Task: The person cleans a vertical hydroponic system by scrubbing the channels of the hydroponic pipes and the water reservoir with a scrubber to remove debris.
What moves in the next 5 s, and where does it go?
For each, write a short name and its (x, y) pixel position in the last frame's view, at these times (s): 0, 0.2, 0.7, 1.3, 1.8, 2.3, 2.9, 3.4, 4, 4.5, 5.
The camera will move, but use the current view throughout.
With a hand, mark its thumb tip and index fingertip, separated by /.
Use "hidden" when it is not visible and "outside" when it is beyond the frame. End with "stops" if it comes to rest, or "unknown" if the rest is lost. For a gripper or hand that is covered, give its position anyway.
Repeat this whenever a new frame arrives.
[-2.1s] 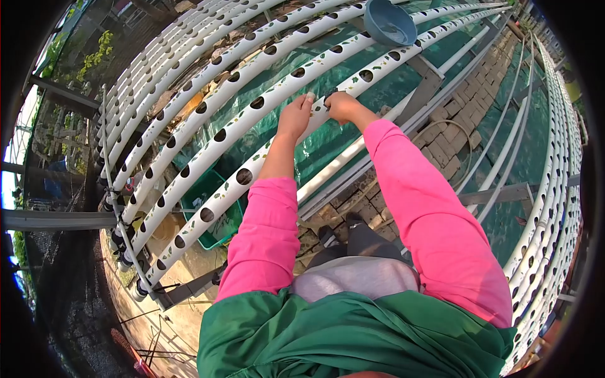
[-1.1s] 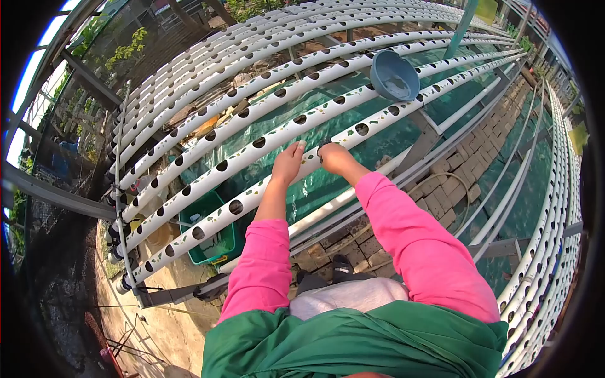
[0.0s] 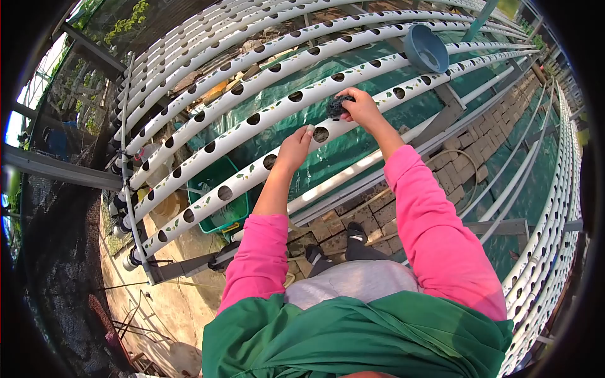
dark mesh scrubber: (339, 107) (319, 133) (316, 127) (314, 132) (274, 151) (275, 151) (262, 159) (258, 156) (269, 167) (270, 166) (215, 171)
pale yellow water hose: (310, 129) (308, 129) (299, 131) (293, 136) (259, 161) (260, 165) (260, 164) (258, 167) (257, 168) (239, 186) (266, 250)
left hand: (311, 130)/(308, 126) (309, 130)/(307, 127) (299, 132)/(298, 131) (293, 138)/(293, 137) (259, 163)/(259, 161) (260, 170)/(259, 166) (260, 169)/(258, 157) (257, 170)/(256, 163) (259, 168)/(255, 162) (243, 186)/(234, 183) (220, 204)/(215, 209)
right hand: (342, 104)/(336, 99) (323, 132)/(318, 126) (324, 147)/(321, 145) (315, 129)/(310, 126) (279, 172)/(273, 169) (279, 175)/(277, 172) (272, 162)/(268, 163) (265, 153)/(261, 149) (285, 166)/(277, 167) (277, 170)/(274, 168) (215, 174)/(211, 165)

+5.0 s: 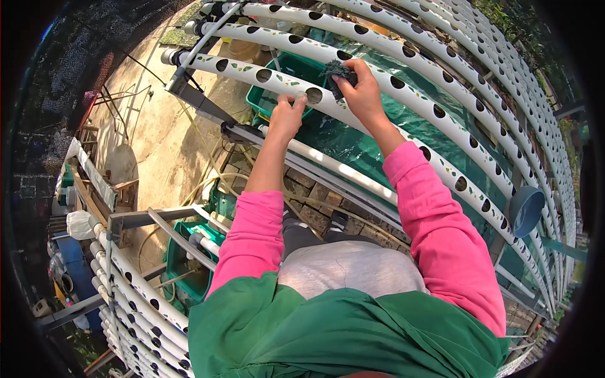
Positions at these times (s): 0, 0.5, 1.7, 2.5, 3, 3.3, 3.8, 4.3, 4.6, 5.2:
dark mesh scrubber: (338, 75) (313, 87) (313, 83) (321, 87) (300, 71) (296, 59) (261, 70) (268, 70) (266, 69) (238, 46)
pale yellow water hose: (287, 170) (279, 176) (273, 186) (276, 200) (263, 156) (253, 151) (244, 137) (239, 135) (244, 141) (236, 149)
left hand: (303, 98)/(292, 97) (295, 92)/(294, 98) (292, 92)/(294, 104) (300, 100)/(300, 113) (270, 86)/(273, 96) (260, 84)/(263, 96) (252, 76)/(257, 88) (244, 74)/(252, 85) (245, 77)/(252, 86) (232, 77)/(239, 86)
right hand: (336, 77)/(342, 68) (325, 109)/(318, 101) (318, 87)/(313, 78) (335, 80)/(331, 76) (289, 87)/(278, 78) (289, 62)/(294, 50) (269, 72)/(264, 71) (269, 87)/(257, 79) (269, 89)/(263, 82) (242, 41)/(245, 39)

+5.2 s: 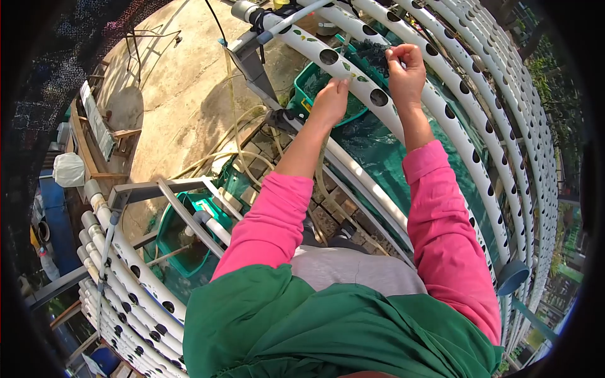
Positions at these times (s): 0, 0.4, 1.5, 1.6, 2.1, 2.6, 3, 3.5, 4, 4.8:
dark mesh scrubber: (376, 56) (329, 50) (329, 55) (327, 57) (330, 58) (363, 38) (344, 73) (317, 91) (294, 109) (258, 156)
pale yellow water hose: (320, 165) (317, 172) (309, 139) (307, 140) (304, 137) (308, 121) (325, 121) (302, 138) (285, 150) (259, 173)
left hand: (345, 81)/(343, 91) (321, 71)/(322, 80) (319, 66)/(320, 76) (316, 65)/(318, 76) (314, 65)/(317, 76) (321, 61)/(326, 72) (336, 58)/(343, 70) (306, 80)/(314, 91) (285, 98)/(293, 108) (252, 146)/(257, 153)
right hand: (384, 53)/(390, 54) (328, 63)/(323, 57) (335, 54)/(327, 45) (332, 60)/(325, 52) (331, 68)/(332, 65) (375, 26)/(370, 23) (335, 50)/(337, 51) (311, 74)/(307, 73) (286, 95)/(285, 94) (253, 144)/(253, 144)

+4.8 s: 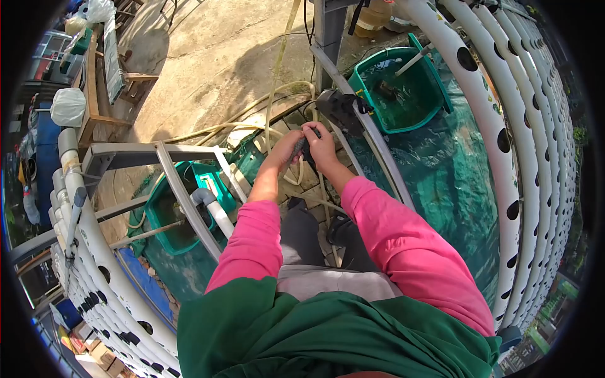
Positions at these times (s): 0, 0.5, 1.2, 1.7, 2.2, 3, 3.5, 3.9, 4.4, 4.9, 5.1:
dark mesh scrubber: (306, 147) (279, 114) (286, 109) (287, 109) (286, 111) (278, 113) (287, 108) stops
pale yellow water hose: (300, 170) (284, 146) (310, 100) (316, 95) (296, 114) (294, 125) (291, 135) (295, 132) (295, 126) stops
left hand: (301, 132)/(304, 142) (274, 103)/(280, 109) (284, 102)/(284, 106) (286, 103)/(284, 109) (283, 103)/(283, 112) (272, 103)/(279, 106) (278, 97)/(283, 100) stops
right hand: (304, 129)/(303, 128) (276, 98)/(275, 97) (301, 92)/(295, 93) (310, 104)/(317, 105) (294, 100)/(291, 104) (287, 120)/(289, 125) (288, 133)/(285, 138) (289, 124)/(288, 131) (290, 124)/(293, 130) (295, 121)/(295, 130) (298, 126)/(302, 130)

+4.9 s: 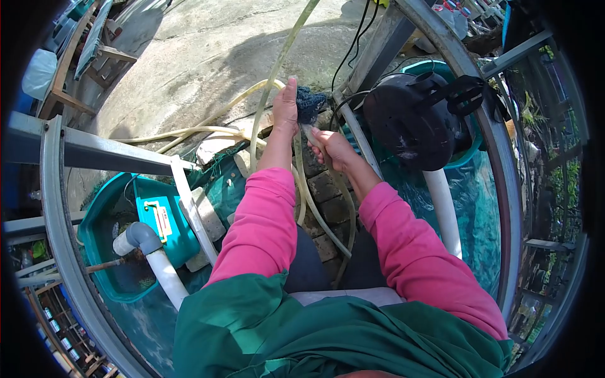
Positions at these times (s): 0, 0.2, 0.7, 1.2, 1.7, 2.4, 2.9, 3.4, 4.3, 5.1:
dark mesh scrubber: (309, 104) (308, 101) (313, 99) (310, 105) (317, 110) (315, 116) (297, 119) (307, 130) (312, 77) hidden
pale yellow water hose: (316, 142) (315, 137) (321, 144) (315, 145) (326, 144) (332, 157) (335, 152) (337, 138) (330, 112) (487, 132)
left hand: (290, 77)/(300, 87) (290, 76)/(299, 87) (292, 74)/(303, 81) (290, 79)/(299, 85) (300, 84)/(310, 93) (299, 89)/(305, 99) (281, 100)/(280, 107) (297, 98)/(294, 111) (331, 90)/(292, 95) unknown
right hand: (313, 130)/(311, 145) (317, 139)/(320, 147) (320, 135)/(311, 150) (311, 134)/(305, 140) (327, 136)/(328, 152) (342, 168)/(347, 187) (345, 173)/(349, 161) (312, 158)/(316, 145) (309, 42)/(303, 53) unknown

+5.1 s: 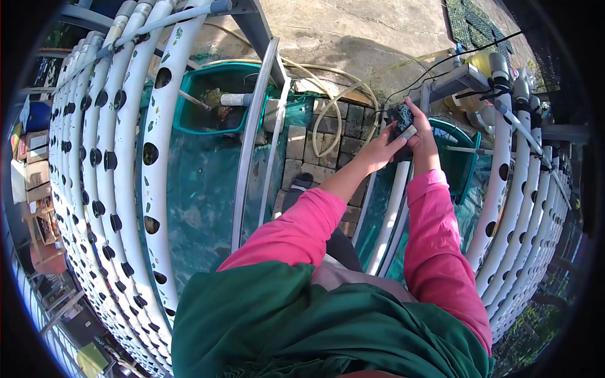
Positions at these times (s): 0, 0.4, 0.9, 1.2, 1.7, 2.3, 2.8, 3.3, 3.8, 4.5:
dark mesh scrubber: (400, 117) (426, 116) (529, 212) (513, 251) (516, 244) (457, 162) (379, 128) (348, 135) (331, 156) hidden
pale yellow water hose: (401, 139) (421, 140) (476, 225) (473, 242) (482, 240) (416, 168) (355, 141) (330, 149) (320, 136) (317, 138)
left hand: (405, 141)/(392, 125) (427, 142)/(421, 132) (520, 244)/(502, 244) (516, 275)/(497, 273) (513, 260)/(500, 264) (454, 167)/(446, 177) (384, 127)/(379, 135) (354, 131)/(348, 137) (335, 152)/(330, 147) (314, 143)/(314, 143)
right hand: (406, 97)/(399, 104) (437, 95)/(429, 99) (545, 207)/(538, 200) (534, 248)/(531, 243) (527, 252)/(523, 246) (470, 155)/(462, 156) (390, 117)/(386, 123) (357, 123)/(352, 128) (335, 141)/(332, 147) (322, 158)/(321, 152)

